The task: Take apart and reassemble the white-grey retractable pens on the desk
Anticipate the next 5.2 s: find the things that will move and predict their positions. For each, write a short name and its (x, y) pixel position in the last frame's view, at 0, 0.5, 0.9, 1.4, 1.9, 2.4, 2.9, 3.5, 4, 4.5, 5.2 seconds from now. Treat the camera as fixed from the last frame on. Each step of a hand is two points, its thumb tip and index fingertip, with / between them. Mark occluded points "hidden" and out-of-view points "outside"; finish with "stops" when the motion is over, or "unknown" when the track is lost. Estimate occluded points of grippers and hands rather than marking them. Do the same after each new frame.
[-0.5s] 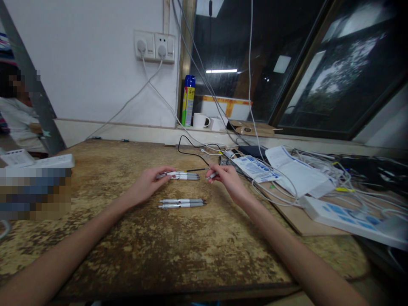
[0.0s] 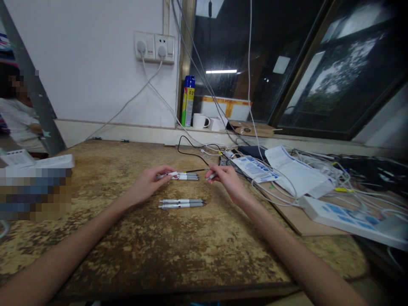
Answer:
white-grey retractable pen: (168, 174) (169, 175) (170, 177) (173, 181) (171, 178) (172, 178) (181, 183) (182, 182) stops
grey pen grip with ink refill: (201, 170) (202, 170) (197, 173) (193, 179) (199, 172) (198, 175) (194, 181) hidden hidden hidden hidden
left hand: (175, 176)/(178, 174) (176, 178)/(179, 176) (176, 180)/(181, 177) (179, 184)/(184, 181) (177, 180)/(181, 178) (178, 182)/(183, 179) (183, 187)/(188, 183) (181, 186)/(187, 182) (181, 186)/(186, 182) (182, 186)/(187, 182) (179, 184)/(182, 179)
right hand: (209, 164)/(206, 177) (208, 164)/(205, 178) (203, 169)/(200, 180) (194, 178)/(193, 186) (204, 172)/(199, 168) (198, 175)/(195, 172) (189, 183)/(186, 181) (193, 179)/(189, 179) (193, 181)/(192, 180) (195, 177)/(197, 190) (193, 177)/(199, 188)

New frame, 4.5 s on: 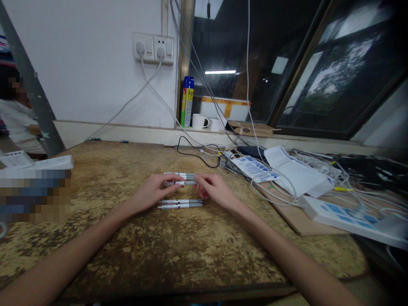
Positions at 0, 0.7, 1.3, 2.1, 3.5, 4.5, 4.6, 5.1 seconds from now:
white-grey retractable pen: (182, 183) (179, 181) (163, 182) (186, 179) (218, 174) stops
left hand: (181, 186)/(186, 182) (178, 184)/(182, 179) (170, 167)/(173, 174) (182, 183)/(185, 193) (172, 178)/(174, 183) stops
right hand: (194, 177)/(197, 191) (193, 177)/(199, 189) (192, 179)/(190, 185) (192, 175)/(191, 178) (233, 154)/(235, 156) stops

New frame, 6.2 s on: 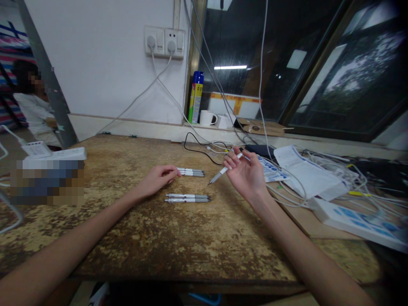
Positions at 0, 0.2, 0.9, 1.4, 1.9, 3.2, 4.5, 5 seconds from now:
white-grey retractable pen: (225, 169) (225, 169) (191, 183) (187, 186) (187, 193) stops
left hand: (179, 173)/(181, 179) (180, 173)/(181, 179) (191, 183)/(192, 182) (175, 185)/(175, 187) (176, 191)/(177, 192) (176, 181)/(177, 179) (185, 178)/(184, 187) (185, 178)/(187, 180)
right hand: (242, 149)/(240, 150) (242, 149)/(240, 151) (194, 185)/(192, 183) (202, 187)/(202, 190) (202, 190)/(203, 194) (202, 182)/(202, 181) (196, 180)/(197, 188) (195, 180)/(196, 181)

